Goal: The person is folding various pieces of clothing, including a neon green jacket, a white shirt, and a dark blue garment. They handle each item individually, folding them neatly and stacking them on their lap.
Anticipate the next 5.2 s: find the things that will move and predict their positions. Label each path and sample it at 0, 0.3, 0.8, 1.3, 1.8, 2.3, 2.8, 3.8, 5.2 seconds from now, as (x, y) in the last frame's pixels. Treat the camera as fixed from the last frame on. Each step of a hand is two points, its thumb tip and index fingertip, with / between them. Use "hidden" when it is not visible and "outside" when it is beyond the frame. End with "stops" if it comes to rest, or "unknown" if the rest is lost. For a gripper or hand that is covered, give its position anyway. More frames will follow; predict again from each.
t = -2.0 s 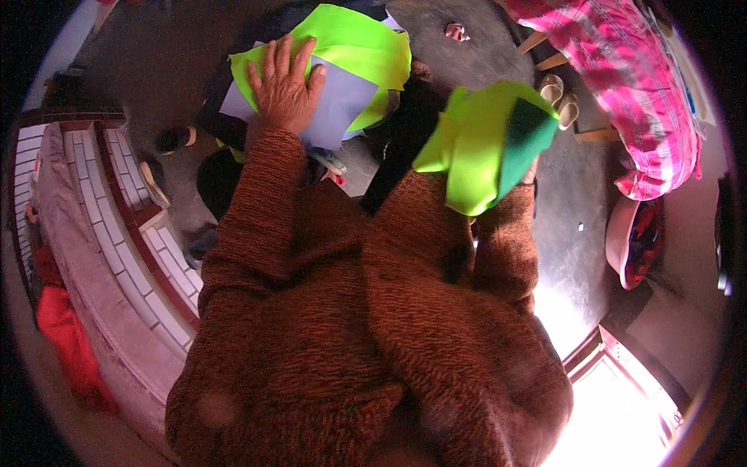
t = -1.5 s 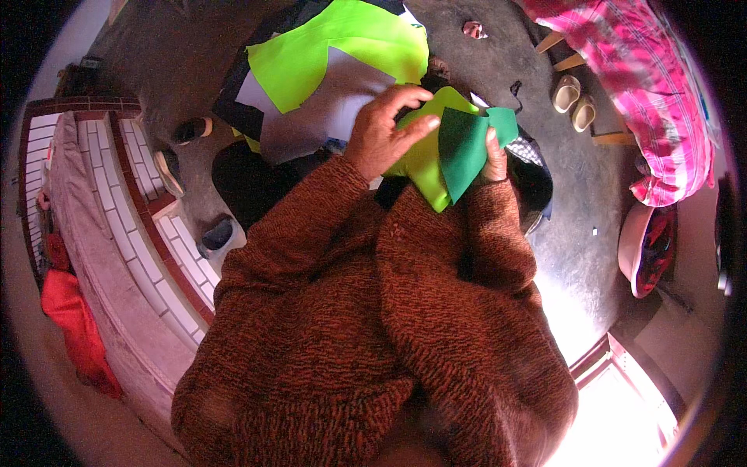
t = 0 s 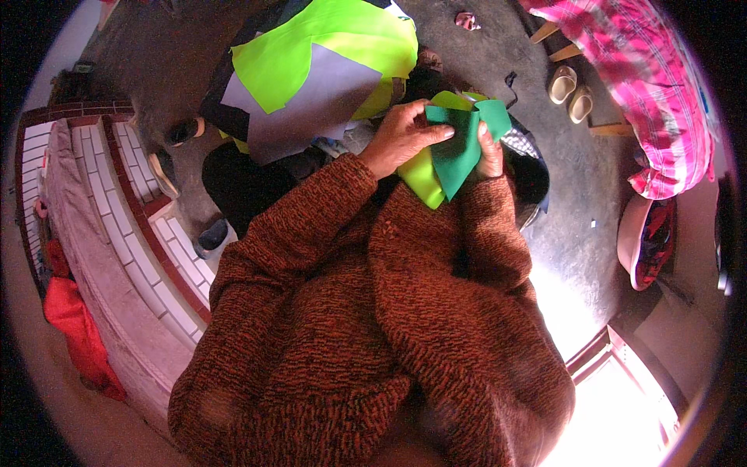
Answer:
bundle of mixed fabric scraps: (444, 142) (449, 138) (453, 134) (448, 132) (451, 130) (453, 135) (453, 131) (455, 141) (454, 143)
dark green fabric piece: (462, 140) (474, 146) (487, 172) (475, 178) (470, 178) (475, 186) (472, 186) (283, 15) (273, 28)
left hand: (451, 135)/(445, 125) (453, 171)/(449, 149) (449, 204)/(445, 187) (449, 199)/(446, 187) (433, 215)/(436, 197) (424, 240)/(427, 225) (436, 219)/(436, 202) (249, 38)/(241, 39) (327, 50)/(315, 28)
right hand: (484, 124)/(466, 102) (495, 124)/(464, 106) (540, 132)/(478, 100) (478, 149)/(476, 109) (491, 142)/(478, 124) (493, 144)/(481, 116) (483, 149)/(478, 118) (480, 145)/(476, 120) (478, 144)/(484, 114)

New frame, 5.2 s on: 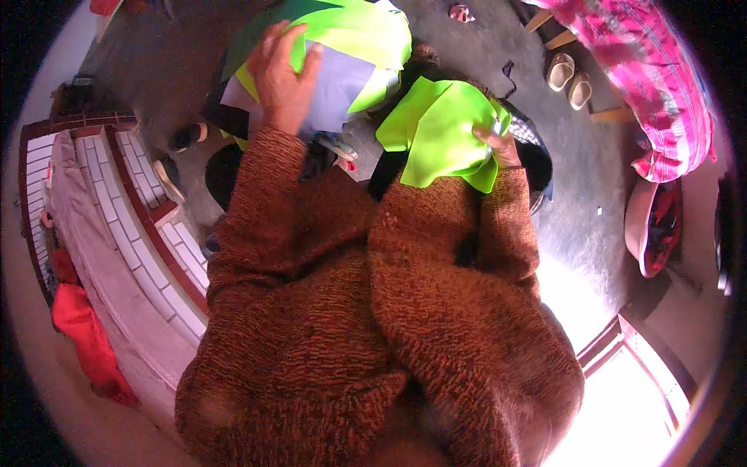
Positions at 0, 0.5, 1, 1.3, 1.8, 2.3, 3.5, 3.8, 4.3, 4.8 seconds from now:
neon green fabric piece: (441, 142) (442, 144) (443, 143) (442, 144) (441, 145) (440, 144) (429, 142) (392, 121) outside (332, 8)
left hand: (319, 48)/(306, 27) (434, 122)/(424, 111) (431, 116)/(423, 116) (427, 114)/(419, 112) (432, 125)/(421, 105) (440, 134)/(441, 128) (414, 134)/(429, 126) (393, 107)/(398, 91) outside (322, 39)/(351, 24)
right hand: (475, 131)/(480, 102) (471, 130)/(480, 100) (476, 121)/(479, 98) (478, 118)/(480, 101) (477, 123)/(482, 102) (478, 122)/(483, 102) (478, 126)/(475, 105) (479, 128)/(473, 110) (481, 128)/(477, 115) (481, 128)/(481, 131)

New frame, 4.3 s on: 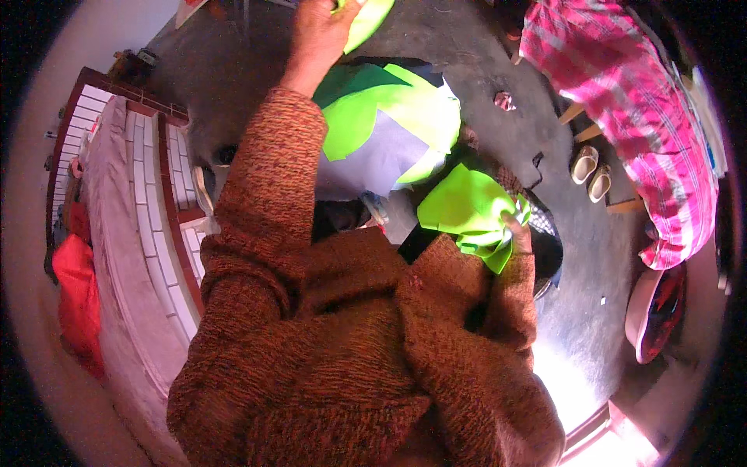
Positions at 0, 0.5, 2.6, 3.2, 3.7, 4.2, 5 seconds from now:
neon green fabric piece: (365, 20) (400, 81) (407, 98) stops
neon green fabric piece: hidden hidden (464, 234) (434, 220) (335, 143) (324, 153) (321, 144)
left hand: (360, 8)/(368, 2) (388, 107)/(414, 101) (451, 239)/(449, 224) (406, 182)/(404, 184) (286, 129)/(297, 124) (283, 142)/(285, 140) (286, 118)/(268, 116)

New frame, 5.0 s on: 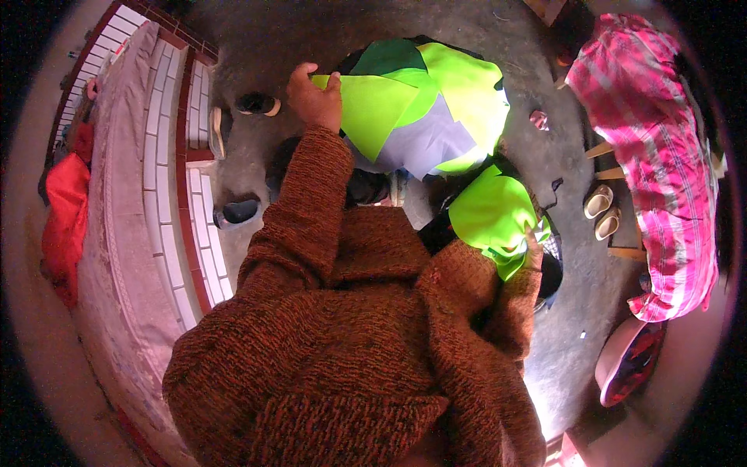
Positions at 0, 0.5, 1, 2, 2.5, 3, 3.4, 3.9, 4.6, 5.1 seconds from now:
bundle of mixed fabric scraps: (500, 222) (502, 224) (501, 222) (506, 237) (506, 236) (503, 231) (504, 231) stops
neon green fabric piece: (371, 110) (337, 96) stops
large neon green fabric piece: (489, 210) (491, 210) (490, 210) (489, 204) (512, 165) (441, 118) (435, 116) (455, 127) stops
left hand: (336, 76)/(318, 68) (405, 96)/(392, 67) (465, 170)/(461, 157) (468, 173)/(478, 165) (487, 126)/(499, 113) (390, 96)/(392, 86) (372, 100)/(356, 88) (442, 121)/(443, 91) (477, 169)/(479, 139) (476, 238)/(476, 219)

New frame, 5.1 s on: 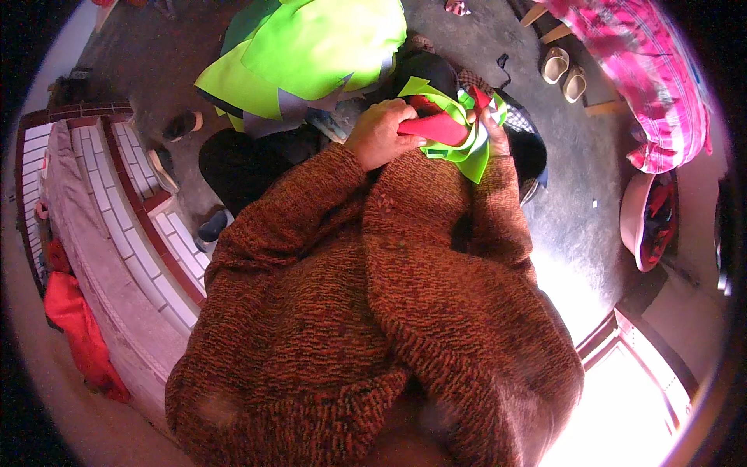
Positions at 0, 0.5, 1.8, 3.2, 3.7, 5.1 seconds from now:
red fabric piece: (434, 128) (412, 91) (293, 54) (281, 51) (276, 52) (269, 57)
left hand: (422, 143)/(414, 123) (395, 109)/(392, 99) (274, 60)/(253, 40) (246, 57)/(234, 51) (265, 41)/(244, 24) (359, 62)/(357, 58)
right hand: (485, 111)/(473, 98) (482, 111)/(473, 99) (486, 117)/(481, 113) (484, 116)/(471, 107) (476, 117)/(475, 101) (480, 116)/(474, 97)

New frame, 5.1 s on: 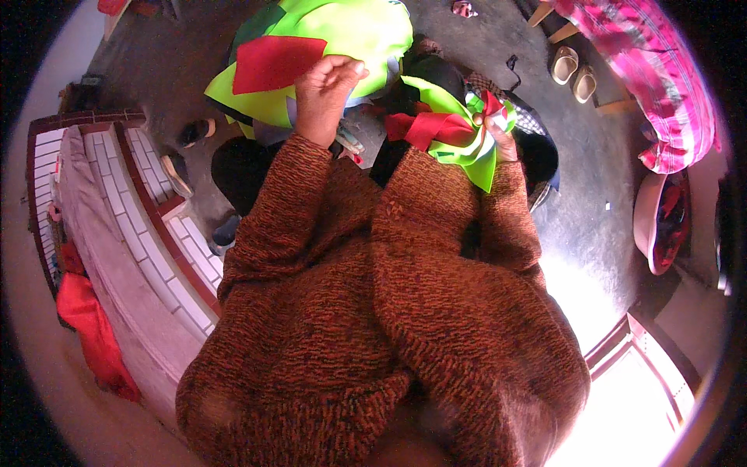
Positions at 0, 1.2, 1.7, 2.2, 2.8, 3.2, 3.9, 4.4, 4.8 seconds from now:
bundle of mixed fabric scraps: (465, 134) (465, 136) (470, 139) (473, 140) (470, 133) (464, 131) (461, 135) (447, 117) (447, 119)
neon green fabric piece: (438, 97) (329, 32) outside (241, 30) (273, 13) stops
left hand: (364, 68)/(362, 65) (313, 21)/(327, 13) (216, 10)/(237, 0) (224, 48)/(217, 50) (285, 36)/(274, 19) (440, 88)/(440, 63) (457, 104)/(458, 101) (435, 75)/(436, 78) (418, 80)/(429, 82)
right hand: (489, 120)/(483, 100) (478, 129)/(477, 116) (481, 128)/(479, 119) (486, 129)/(483, 122) (483, 128)/(477, 106) (474, 132)/(474, 99) (446, 155)/(444, 115) (458, 124)/(461, 104) (492, 118)/(497, 105)

